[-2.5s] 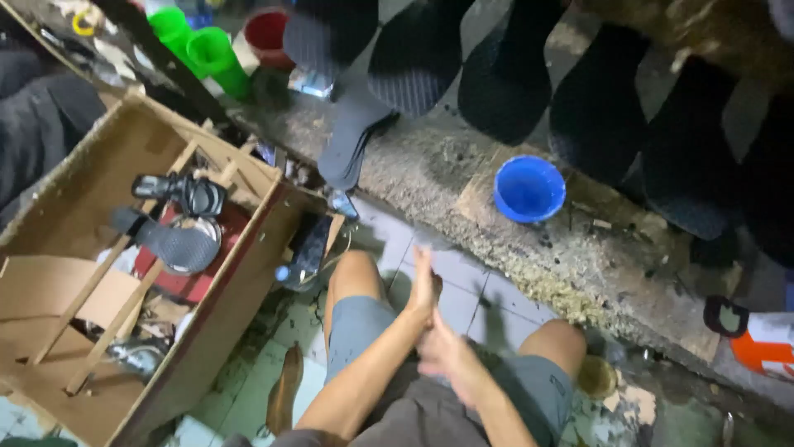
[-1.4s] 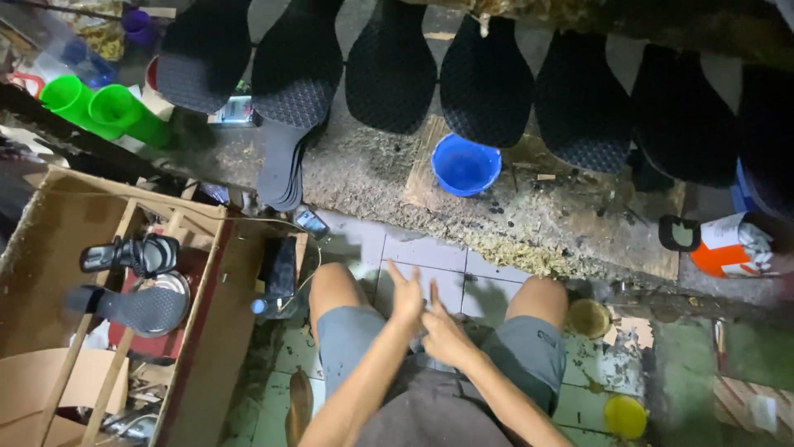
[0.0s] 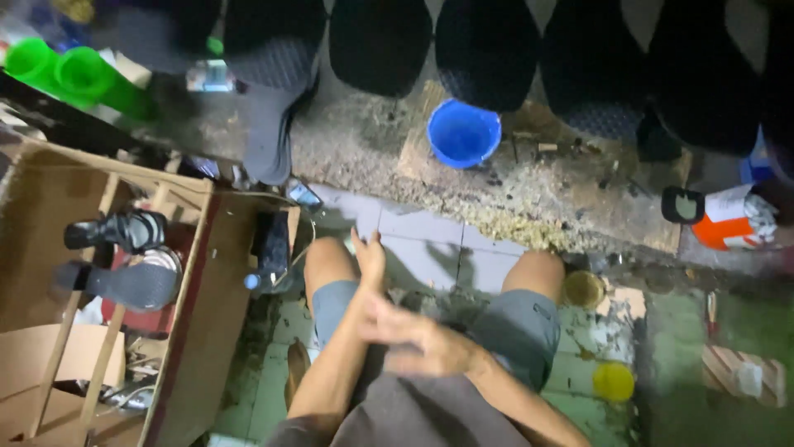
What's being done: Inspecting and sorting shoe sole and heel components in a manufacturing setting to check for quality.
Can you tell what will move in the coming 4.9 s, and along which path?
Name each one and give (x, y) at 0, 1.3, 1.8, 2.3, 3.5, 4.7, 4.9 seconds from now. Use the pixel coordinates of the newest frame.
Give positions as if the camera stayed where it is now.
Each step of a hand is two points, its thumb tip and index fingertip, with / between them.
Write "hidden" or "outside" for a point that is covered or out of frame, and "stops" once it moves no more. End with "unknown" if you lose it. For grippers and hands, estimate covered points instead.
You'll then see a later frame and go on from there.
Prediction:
left hand: (376, 232)/(351, 229) (450, 253)/(437, 213) (419, 258)/(432, 263) (425, 271)/(427, 285) (429, 268)/(433, 284) (425, 273)/(421, 269) (420, 281)/(422, 275)
right hand: (387, 364)/(362, 331) (496, 246)/(430, 232) (431, 277)/(417, 267) (434, 278)/(427, 281) (448, 273)/(445, 271) (663, 208)/(697, 209) (666, 202)/(704, 209)

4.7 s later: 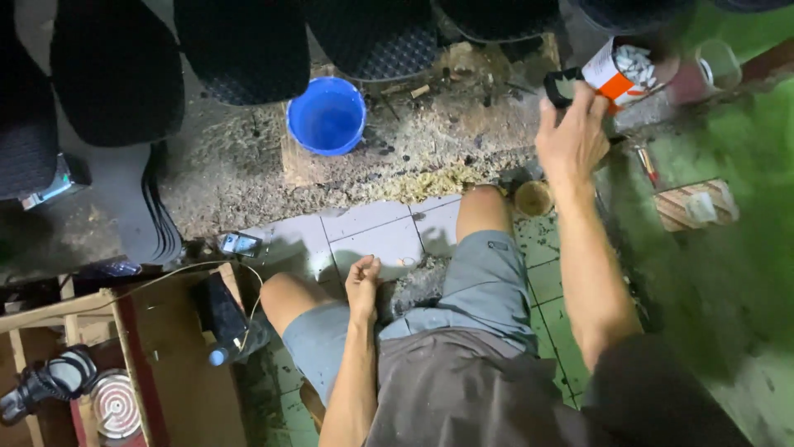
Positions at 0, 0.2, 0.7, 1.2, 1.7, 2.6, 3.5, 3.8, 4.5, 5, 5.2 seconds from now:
black heel block with pale inset: (564, 87) (564, 85) (397, 283) (363, 317) (325, 288) (332, 269) (346, 288) (343, 282) (325, 271) (315, 277) (336, 310)
left hand: (376, 262)/(372, 259) (377, 270)/(377, 263) (366, 275)/(426, 279) (353, 322)/(361, 325) (344, 304)/(306, 289) (355, 281)/(315, 273) (346, 314)/(342, 274) (331, 305)/(341, 268) (302, 255)/(335, 267) (294, 263)/(322, 276) (321, 299)/(341, 311)
right hand: (545, 100)/(574, 87) (549, 92)/(582, 83) (403, 302)/(383, 265) (320, 136)/(318, 125) (356, 114)/(337, 108) (341, 297)/(317, 258) (360, 311)/(317, 306) (364, 312)/(318, 321) (318, 311)/(280, 274) (327, 171)/(355, 80) (314, 159)/(339, 83)

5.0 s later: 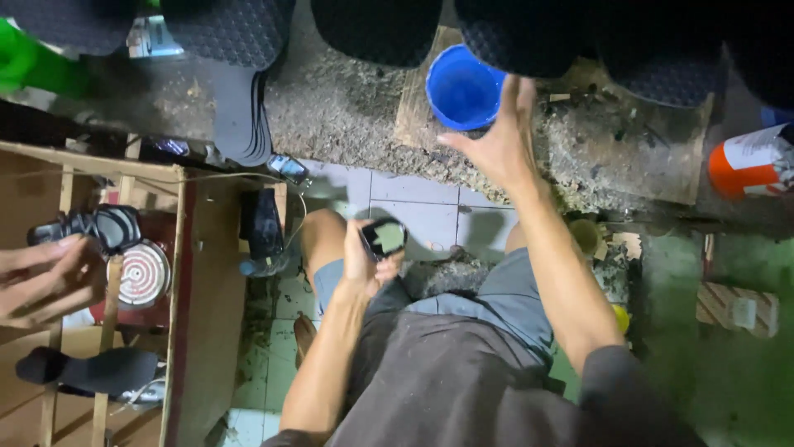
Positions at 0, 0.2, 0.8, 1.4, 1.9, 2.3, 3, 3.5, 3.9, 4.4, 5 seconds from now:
blue plastic cup: (465, 88) (457, 86) (213, 198) (154, 221) (158, 227) (167, 230) (304, 126) (360, 104) stops
black heel block with pale inset: (385, 238) (383, 274) (368, 270) (365, 273) (365, 274) (364, 274) (315, 268) (337, 260) (399, 257) (433, 251) (471, 240)
flat black shoe sole: (234, 99) (234, 99) (234, 99) (234, 99) (234, 99) (234, 99) (234, 99) (234, 99) (234, 99) (233, 105) (468, 281)
left hand: (369, 217)/(391, 240) (372, 258)/(387, 277) (357, 260)/(372, 274) (356, 263)/(371, 279) (356, 262)/(373, 277) (356, 265)/(367, 282) (325, 287)/(303, 257) (345, 283)/(320, 240) (349, 246)/(347, 221) (261, 193)/(260, 172) (433, 241)/(440, 237)
right hand: (438, 142)/(513, 64) (432, 125)/(493, 60) (238, 244)/(221, 143) (197, 258)/(153, 178) (198, 260)/(157, 179) (208, 265)/(166, 173) (310, 164)/(329, 76) (371, 159)/(366, 125) (418, 248)/(391, 236) (453, 249)/(427, 223) (479, 264)/(501, 219)

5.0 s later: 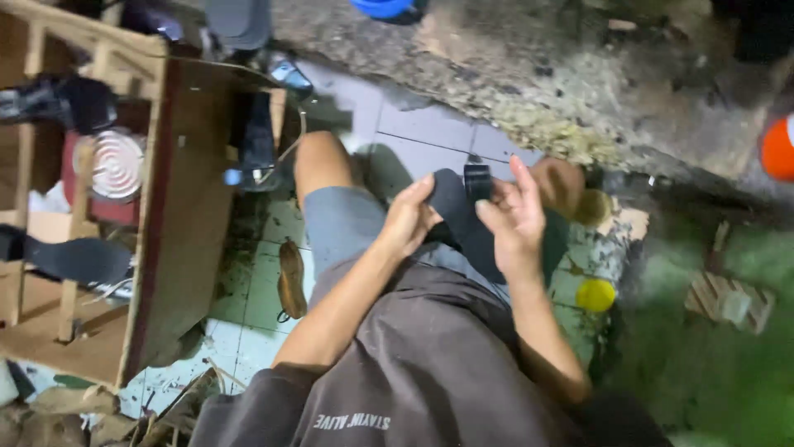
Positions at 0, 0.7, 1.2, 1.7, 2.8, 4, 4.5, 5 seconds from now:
black heel block with pale inset: (478, 181) (457, 196) (450, 192) (445, 193) (434, 166) (562, 165) hidden hidden
flat black shoe sole: (465, 226) (480, 227) (471, 223) (466, 222) (458, 225) (601, 245) hidden hidden
left hand: (435, 180)/(444, 177) (466, 211)/(457, 174) (457, 200)/(449, 177) (457, 199)/(449, 187) (451, 180)/(441, 162) (506, 177)/(523, 140) (453, 204)/(456, 207) (426, 187)/(430, 172)
right hand: (482, 208)/(516, 163) (462, 215)/(500, 192) (449, 211)/(493, 183) (447, 212)/(487, 183) (460, 222)/(477, 170) (517, 242)/(647, 156) outside outside

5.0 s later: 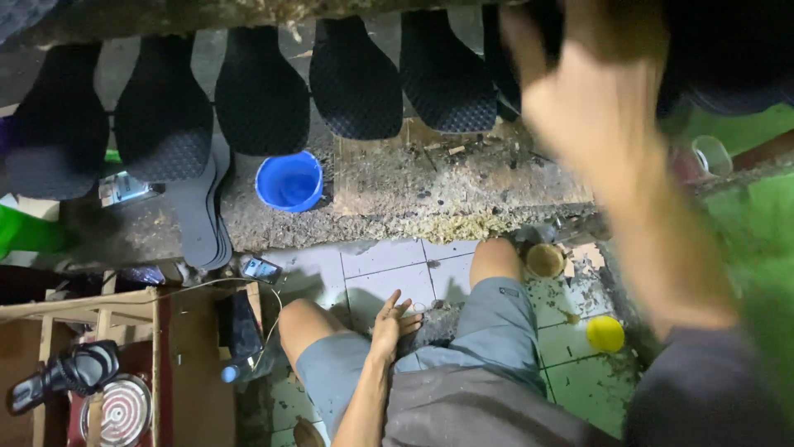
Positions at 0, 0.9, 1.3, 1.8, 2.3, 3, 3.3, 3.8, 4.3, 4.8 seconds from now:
black heel block with pale inset: hidden (432, 153) (364, 323) (338, 337) (307, 318) (324, 310) (331, 306) (348, 321) (322, 305) (348, 316)
left hand: (397, 306)/(397, 292) (381, 298)/(376, 285) (389, 338)/(349, 299) (353, 350)/(327, 331) (333, 324)/(291, 320) (345, 327)/(306, 310) (354, 325)/(311, 302) (357, 350)/(342, 303) (292, 308)/(333, 279) (327, 296)/(359, 318)
right hand: (521, 86)/(555, 39) (418, 165)/(424, 138) (360, 285)/(347, 256) (304, 187)/(302, 182) (317, 189)/(310, 201) (323, 338)/(309, 289) (332, 343)/(310, 301) (362, 353)/(317, 333) (401, 330)/(356, 321) (358, 368)/(312, 328)

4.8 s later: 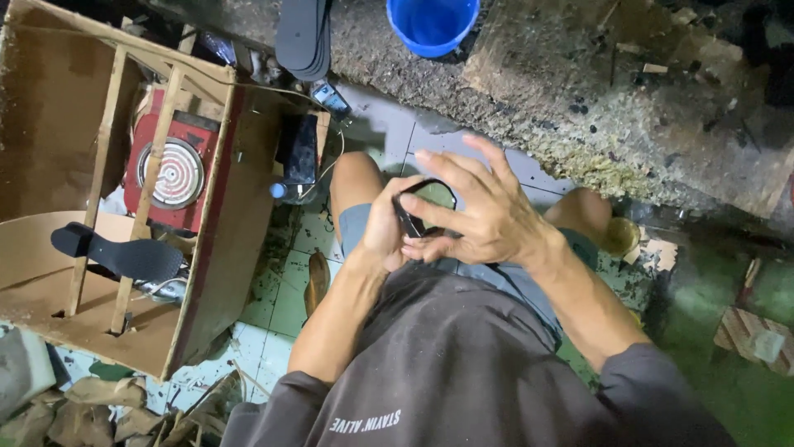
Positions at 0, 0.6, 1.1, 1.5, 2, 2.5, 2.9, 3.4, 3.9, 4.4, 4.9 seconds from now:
black heel block with pale inset: (427, 206) (413, 207) (421, 205) (508, 209) (545, 207) (551, 219) (506, 213) (504, 214) (493, 212) (493, 214) (481, 204)
flat black shoe sole: (300, 27) (300, 27) (300, 27) (300, 27) (346, 146) (529, 248) (535, 247) (531, 246) (516, 242) (516, 243) (511, 252)
left hand: (415, 175)/(437, 215) (390, 180)/(422, 184) (417, 173)/(434, 179) (337, 119)/(348, 68) (343, 176)/(346, 159) (496, 194)/(505, 186) (510, 238)/(501, 191) (507, 230)/(501, 195) (499, 225)/(494, 207) (502, 226)/(494, 214) (483, 211)/(477, 205)
right hand: (427, 271)/(398, 208) (472, 242)/(441, 178) (436, 252)/(468, 173) (493, 236)/(554, 151) (555, 231)/(575, 178) (529, 241)/(613, 214) (509, 235)/(567, 219) (508, 233)/(558, 212) (491, 232)/(538, 210) (493, 234)/(534, 215) (509, 249)/(540, 211)

